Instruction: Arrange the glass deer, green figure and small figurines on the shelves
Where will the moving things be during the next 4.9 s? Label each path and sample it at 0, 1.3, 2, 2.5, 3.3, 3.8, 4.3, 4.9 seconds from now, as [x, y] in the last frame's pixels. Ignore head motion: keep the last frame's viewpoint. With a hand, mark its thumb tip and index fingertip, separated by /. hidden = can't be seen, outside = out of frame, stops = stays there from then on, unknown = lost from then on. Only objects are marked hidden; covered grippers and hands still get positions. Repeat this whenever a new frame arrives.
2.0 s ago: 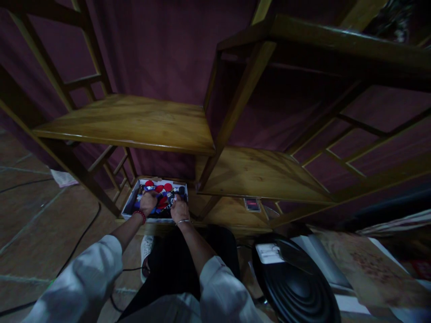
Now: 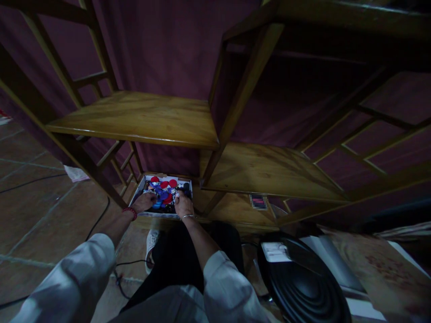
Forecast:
left hand: [156, 200]/[158, 200] [161, 196]/[163, 195] [174, 197]/[179, 192] [171, 194]/[173, 192] [173, 194]/[172, 191] [172, 196]/[170, 192] [172, 195]/[170, 192] [171, 192]/[170, 191]

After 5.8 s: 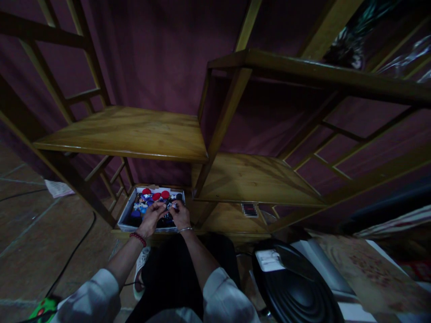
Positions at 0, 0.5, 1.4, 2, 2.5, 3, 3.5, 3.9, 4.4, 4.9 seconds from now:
left hand: [167, 205]/[164, 205] [168, 205]/[164, 206] [168, 207]/[163, 207] [167, 206]/[168, 198] [168, 206]/[169, 198] [169, 206]/[170, 199] [168, 206]/[168, 202] [168, 205]/[167, 204] [169, 205]/[168, 205] [166, 203]/[164, 206]

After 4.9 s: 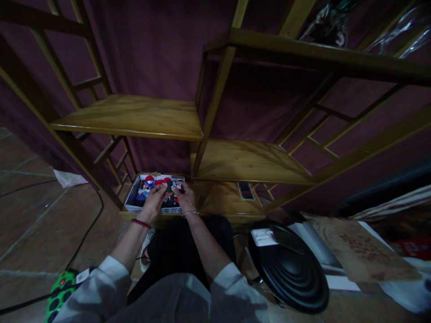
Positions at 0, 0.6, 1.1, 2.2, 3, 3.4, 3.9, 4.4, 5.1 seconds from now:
left hand: [168, 184]/[167, 187] [167, 184]/[166, 187] [168, 184]/[165, 189] [171, 194]/[171, 190] [172, 194]/[172, 190] [171, 194]/[172, 189] [172, 194]/[172, 190] [170, 193]/[172, 188] [168, 190]/[168, 189]

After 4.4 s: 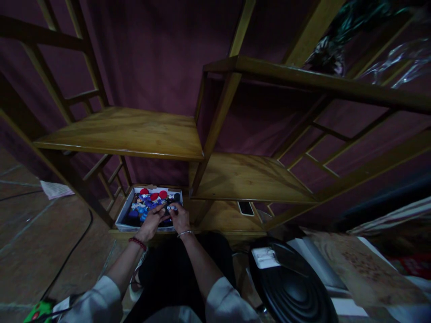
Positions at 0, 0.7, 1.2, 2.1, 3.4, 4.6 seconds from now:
round black figurine base: [166, 206] [166, 209] [165, 211] [165, 211] hidden [165, 218]

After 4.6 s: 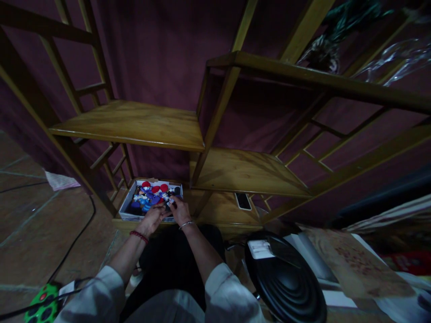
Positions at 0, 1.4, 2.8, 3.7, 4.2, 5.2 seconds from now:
small figurine with pale hair and black outfit: [170, 202] [167, 199] [175, 200] [187, 209] [187, 212] [184, 211]
round black figurine base: [166, 207] [162, 204] [168, 204] [177, 212] [179, 213] [177, 215]
left hand: [166, 208]/[164, 205] [165, 205]/[166, 197] [168, 210]/[170, 201] [177, 217]/[181, 203] [182, 219]/[186, 208] [179, 218]/[184, 212]
right hand: [171, 204]/[168, 197] [168, 204]/[164, 197] [173, 203]/[173, 197] [185, 214]/[185, 205] [186, 217]/[185, 210] [183, 217]/[180, 210]

